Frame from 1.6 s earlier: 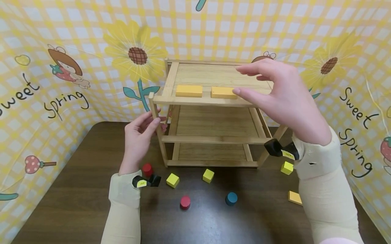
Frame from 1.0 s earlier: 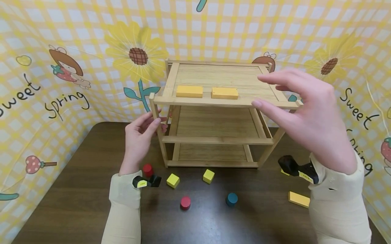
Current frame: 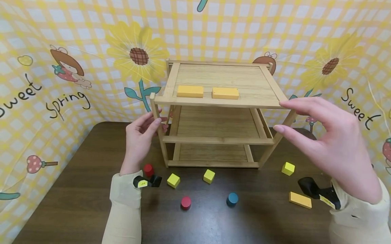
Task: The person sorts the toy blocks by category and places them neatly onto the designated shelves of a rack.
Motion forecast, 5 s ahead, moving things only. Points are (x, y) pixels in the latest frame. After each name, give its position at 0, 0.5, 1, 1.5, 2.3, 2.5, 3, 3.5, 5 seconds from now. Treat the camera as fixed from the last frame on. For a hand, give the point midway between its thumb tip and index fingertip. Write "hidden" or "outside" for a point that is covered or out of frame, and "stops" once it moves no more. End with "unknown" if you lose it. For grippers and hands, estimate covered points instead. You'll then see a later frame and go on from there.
right hand: (271, 119) (274, 131) (274, 139) (276, 145) (280, 153) (283, 156) (287, 160) (287, 167) (286, 192)

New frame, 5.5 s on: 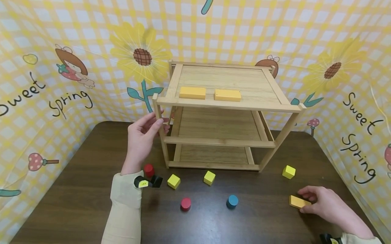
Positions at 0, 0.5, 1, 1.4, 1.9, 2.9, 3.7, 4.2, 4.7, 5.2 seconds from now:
orange-yellow rectangular block: (299, 203) (300, 203) (299, 201) (298, 196) (293, 187) (280, 170) (277, 162) (275, 158) (274, 148) (273, 139)
right hand: (290, 200) (292, 203) (292, 202) (290, 197) (285, 188) (272, 172) (271, 164) (269, 160) (268, 151) (269, 141)

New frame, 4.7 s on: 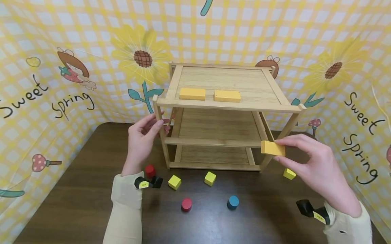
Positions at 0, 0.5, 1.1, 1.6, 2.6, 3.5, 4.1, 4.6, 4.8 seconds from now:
orange-yellow rectangular block: (273, 148) (272, 140) (276, 127) (277, 115) (275, 93) (267, 92) (264, 97) stops
right hand: (268, 151) (268, 142) (271, 130) (274, 117) (270, 96) (261, 95) (260, 98) stops

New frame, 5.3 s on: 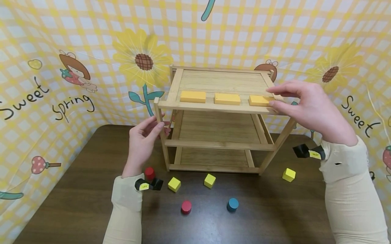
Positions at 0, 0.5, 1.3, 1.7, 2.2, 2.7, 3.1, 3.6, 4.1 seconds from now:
right hand: (261, 99) (270, 92) (283, 107) (286, 121) (288, 133) (292, 138) (294, 138) (290, 144) (286, 150)

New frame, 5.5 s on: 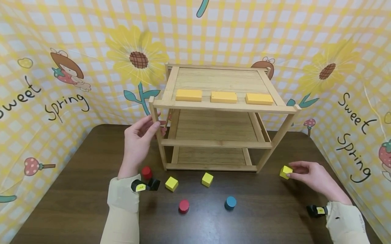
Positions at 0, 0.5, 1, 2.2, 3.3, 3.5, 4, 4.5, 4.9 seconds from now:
yellow cube: (286, 172) (286, 172) (286, 171) (285, 167) (281, 162) (280, 161) (279, 162) (277, 161) (274, 160)
right hand: (280, 169) (280, 171) (280, 171) (279, 166) (276, 162) (275, 162) (273, 161) (272, 162) (268, 161)

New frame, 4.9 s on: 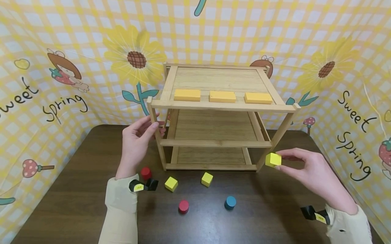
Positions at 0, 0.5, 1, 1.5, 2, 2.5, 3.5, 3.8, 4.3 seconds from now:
yellow cube: (273, 160) (268, 159) (263, 158) (257, 157) (250, 156) (242, 155) (220, 155) (215, 153) (205, 152)
right hand: (268, 161) (263, 160) (259, 159) (254, 158) (247, 157) (238, 155) (217, 155) (211, 154) (201, 152)

